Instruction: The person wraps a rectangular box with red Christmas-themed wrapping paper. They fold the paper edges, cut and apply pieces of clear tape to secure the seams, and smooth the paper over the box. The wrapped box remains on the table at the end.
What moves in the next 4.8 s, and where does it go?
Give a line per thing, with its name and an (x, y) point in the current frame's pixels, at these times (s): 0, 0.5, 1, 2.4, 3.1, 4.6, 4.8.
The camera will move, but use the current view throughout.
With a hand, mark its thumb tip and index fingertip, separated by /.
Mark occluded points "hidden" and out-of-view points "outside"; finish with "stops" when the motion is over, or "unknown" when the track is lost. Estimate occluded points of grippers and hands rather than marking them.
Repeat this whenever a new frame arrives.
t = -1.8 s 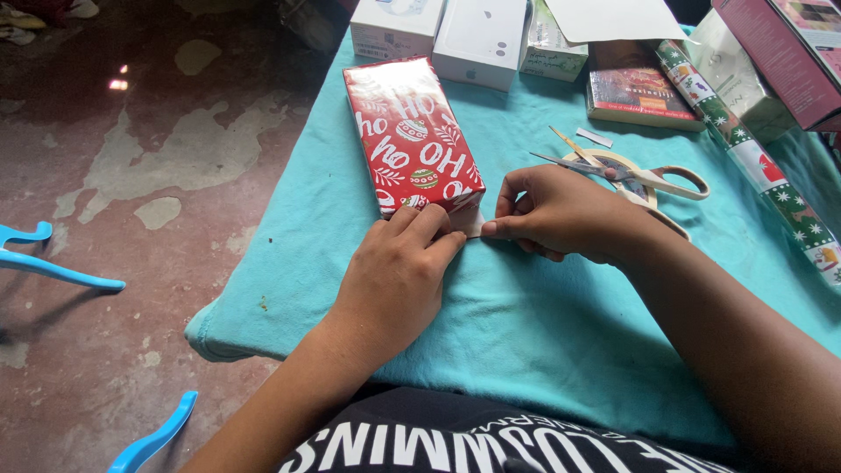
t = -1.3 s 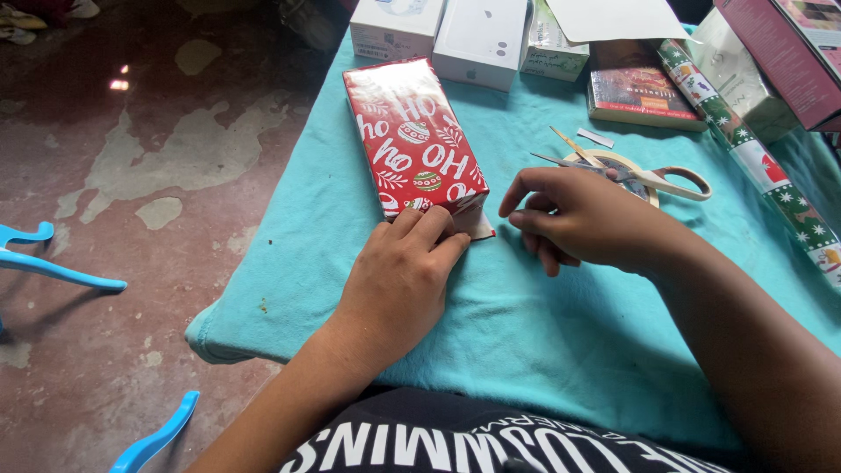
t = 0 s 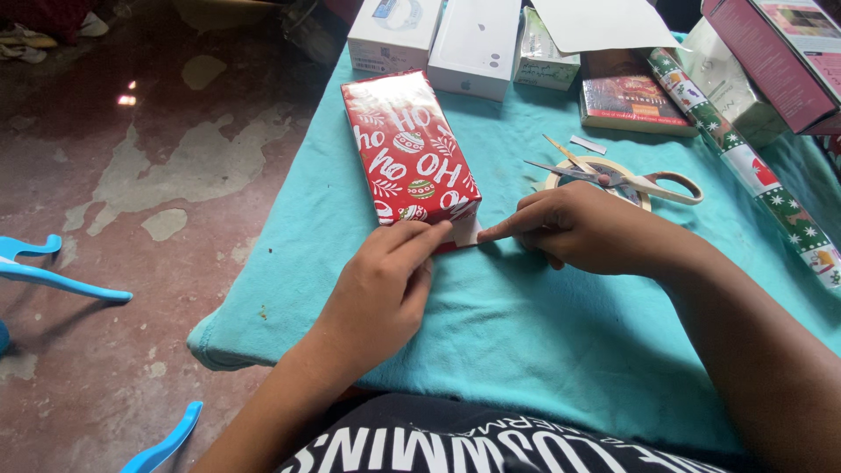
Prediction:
scissors with cream and brown handles: (607, 180) (616, 184) (621, 178) (632, 161) (641, 130) (630, 125) (621, 119)
roll of cream tape: (598, 188) (598, 188) (598, 188) (624, 196) (629, 186) (617, 178) (590, 189)
small cut strip of tape: hidden hidden hidden (557, 150) (546, 141) (523, 109) (520, 138)
left hand: (426, 268)/(443, 231) (471, 225)/(484, 208) (532, 182)/(535, 179) (537, 133)/(535, 133) (534, 125)/(533, 122) (497, 76)/(497, 80) (499, 108)/(498, 112)
right hand: (520, 244)/(479, 236) (618, 191)/(597, 165) (625, 217)/(620, 160) (611, 200)/(612, 173) (691, 157)/(635, 121) (652, 166)/(611, 147) (607, 204)/(585, 138)

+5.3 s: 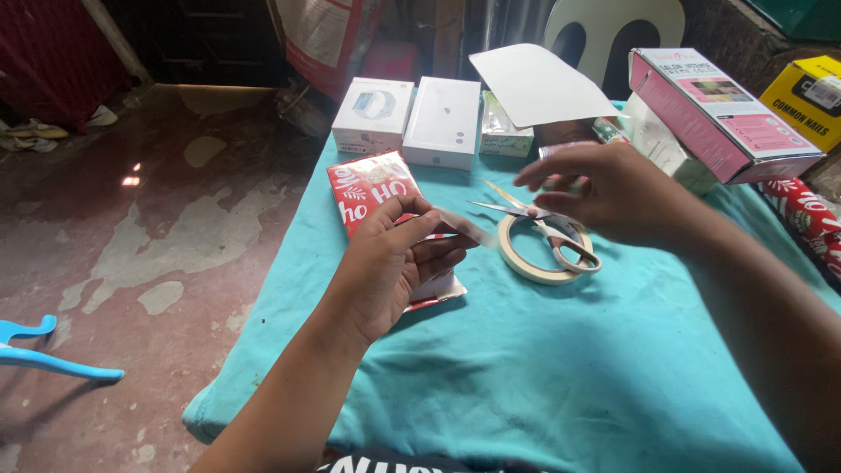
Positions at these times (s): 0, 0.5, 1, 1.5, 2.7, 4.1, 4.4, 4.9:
small cut strip of tape: (465, 227) (454, 251) (478, 229) (484, 254) (469, 238) (414, 277) (393, 269) (390, 291)
left hand: (435, 211)/(433, 214) (420, 229)/(436, 239) (418, 218)/(435, 225) (459, 245)/(463, 233) (452, 236)/(452, 221) (402, 276)/(390, 257) (385, 276)/(359, 245) (353, 314)/(360, 299)
right hand: (538, 216)/(521, 192) (486, 265)/(481, 260) (504, 246)/(503, 241) (505, 266)/(499, 246) (493, 234)/(477, 231) (434, 269)/(429, 277) (412, 265)/(410, 272) (404, 282)/(407, 293)

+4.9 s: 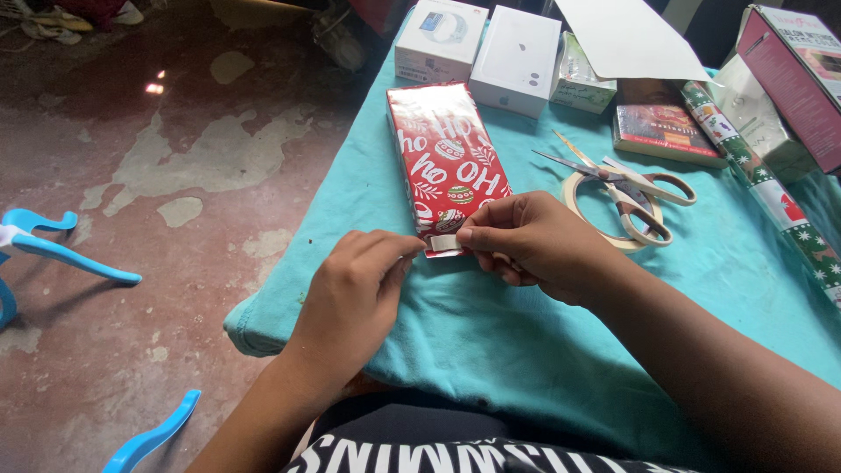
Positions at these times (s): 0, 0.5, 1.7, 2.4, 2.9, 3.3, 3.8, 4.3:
small cut strip of tape: (444, 242) (440, 254) (454, 233) (438, 258) stops
left hand: (409, 259)/(418, 244) (389, 291)/(420, 263) (394, 303)/(417, 279) (391, 306)/(420, 273) (394, 304)/(420, 273) (393, 306)/(418, 273) (392, 306)/(418, 276) (396, 298)/(417, 277)
right hand: (462, 234)/(461, 247) (459, 243)/(455, 256) (475, 230)/(468, 233) (457, 252)/(456, 254) (449, 248)/(449, 256) (447, 248)/(454, 258) stops

